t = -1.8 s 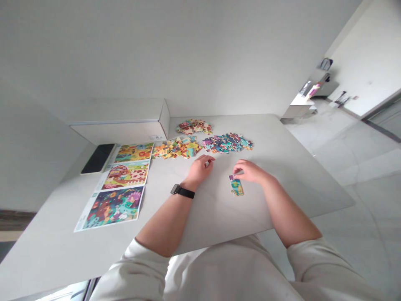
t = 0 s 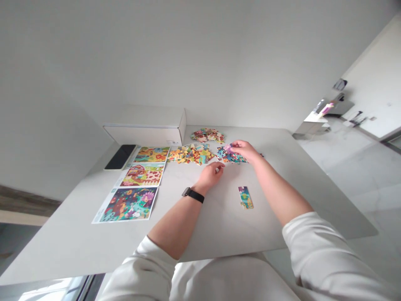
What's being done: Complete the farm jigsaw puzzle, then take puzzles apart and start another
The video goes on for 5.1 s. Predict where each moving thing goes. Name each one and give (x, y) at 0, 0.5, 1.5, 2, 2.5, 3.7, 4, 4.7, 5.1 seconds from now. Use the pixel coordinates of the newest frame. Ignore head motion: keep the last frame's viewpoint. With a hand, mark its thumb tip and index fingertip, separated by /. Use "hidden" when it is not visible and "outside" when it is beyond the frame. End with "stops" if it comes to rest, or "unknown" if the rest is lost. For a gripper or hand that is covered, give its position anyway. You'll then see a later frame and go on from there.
purple puzzle piece: (231, 148) (237, 166) (237, 170) (242, 178) (241, 183) stops
left hand: (222, 170)/(224, 168) (231, 168)/(227, 169) (236, 173)/(230, 176) (229, 178)/(231, 175) (233, 181)/(234, 177) (239, 194)/(244, 189) (243, 197)/(244, 190) (243, 200)/(243, 187) (243, 194)/(241, 183)
right hand: (228, 150)/(230, 148) (239, 166)/(240, 164) (239, 168)/(240, 166) (242, 178)/(245, 174) (241, 181)/(244, 177) (243, 181)/(244, 178) (244, 182)/(244, 179) (242, 184)/(243, 181) (244, 174)/(244, 172)

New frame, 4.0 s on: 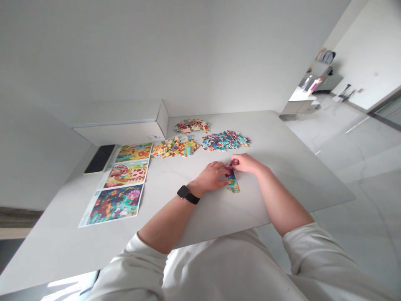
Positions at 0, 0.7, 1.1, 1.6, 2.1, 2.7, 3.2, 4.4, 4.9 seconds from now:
pink puzzle piece: hidden hidden hidden hidden hidden (218, 134) (228, 148) (216, 156) (216, 156)
left hand: (230, 183)/(231, 176) (230, 185)/(230, 173) (230, 180)/(228, 169) (181, 144)/(183, 147) (194, 146)/(197, 150) (194, 146)/(198, 149) (211, 153)/(210, 156) (215, 159)/(209, 154) (215, 159)/(210, 154)
right hand: (232, 168)/(232, 166) (230, 170)/(231, 167) (230, 161)/(231, 159) (233, 151)/(233, 149) (217, 136)/(216, 132) (219, 132)/(217, 133) (225, 150)/(227, 149) (221, 154)/(223, 155) (219, 157)/(222, 157)

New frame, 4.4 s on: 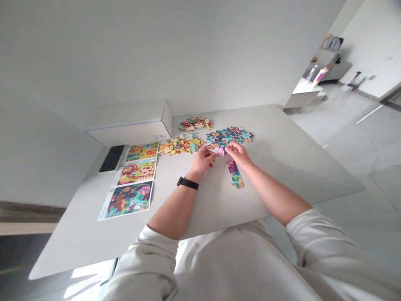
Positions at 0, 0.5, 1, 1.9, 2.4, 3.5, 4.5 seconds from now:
pink puzzle piece: (220, 151) (220, 151) (229, 147) (230, 158) (230, 159) (231, 166) (229, 166)
left hand: (219, 154)/(213, 150) (219, 155)/(214, 150) (219, 159)/(219, 156) (226, 169)/(230, 162) (227, 171)/(231, 164) (224, 161)/(227, 158) (210, 155)/(214, 150)
right hand: (225, 149)/(227, 150) (223, 152)/(225, 152) (230, 146)/(234, 147) (232, 157)/(233, 157) (232, 157)/(230, 153) (233, 161)/(230, 158) (217, 148)/(213, 143)

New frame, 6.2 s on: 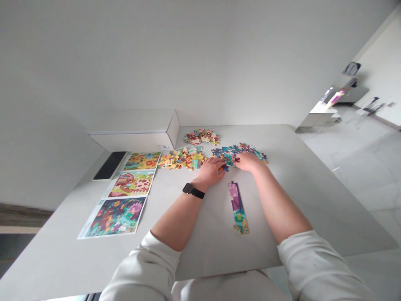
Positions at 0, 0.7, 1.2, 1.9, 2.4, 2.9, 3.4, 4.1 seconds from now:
left hand: (223, 172)/(226, 165) (216, 165)/(220, 162) (227, 173)/(233, 164) stops
right hand: (234, 164)/(236, 161) (248, 163)/(241, 162) (245, 161)/(237, 158) (253, 158)/(252, 155) (239, 156)/(236, 151) unknown

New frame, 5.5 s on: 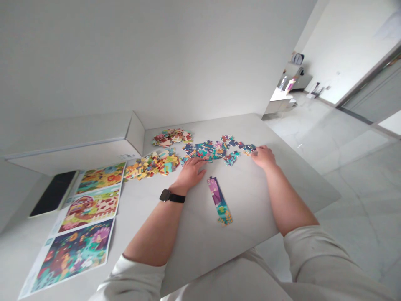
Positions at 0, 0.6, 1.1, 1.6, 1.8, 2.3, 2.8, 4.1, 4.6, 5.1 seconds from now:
dark blue puzzle piece: hidden hidden hidden hidden hidden (263, 150) (261, 148) (209, 161) stops
left hand: (203, 170)/(208, 163) (203, 170)/(207, 163) (203, 169)/(207, 162) (203, 170)/(207, 162) (203, 170)/(207, 162) (203, 169)/(207, 162) (203, 169)/(207, 162) (206, 161)/(204, 160) (207, 164)/(204, 162) (207, 164)/(203, 161)
right hand: (252, 154)/(253, 149) (247, 156)/(247, 150) (245, 156)/(244, 152) (247, 156)/(247, 154) (248, 154)/(247, 151) (263, 150)/(261, 143) (259, 148)/(259, 144) (211, 161)/(214, 158) stops

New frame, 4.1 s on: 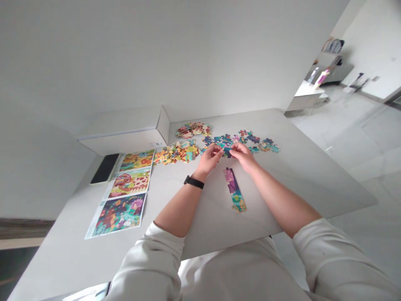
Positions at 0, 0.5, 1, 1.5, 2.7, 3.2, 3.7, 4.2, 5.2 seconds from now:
dark blue puzzle piece: (227, 152) (226, 153) (226, 153) (226, 153) (226, 162) (226, 163) (228, 166) (226, 164) (226, 164)
left hand: (224, 151)/(221, 151) (225, 155)/(222, 154) (225, 155)/(221, 152) (224, 152)/(222, 151) (225, 164)/(226, 159) (225, 166)/(225, 163) (226, 163)/(226, 158) (238, 201)/(234, 177) (222, 177)/(221, 167)
right hand: (229, 152)/(232, 150) (228, 152)/(231, 150) (228, 152)/(230, 151) (229, 154)/(230, 151) (229, 164)/(228, 163) (229, 165)/(228, 163) (232, 163)/(229, 159) (232, 163)/(227, 162) (230, 161)/(225, 162)

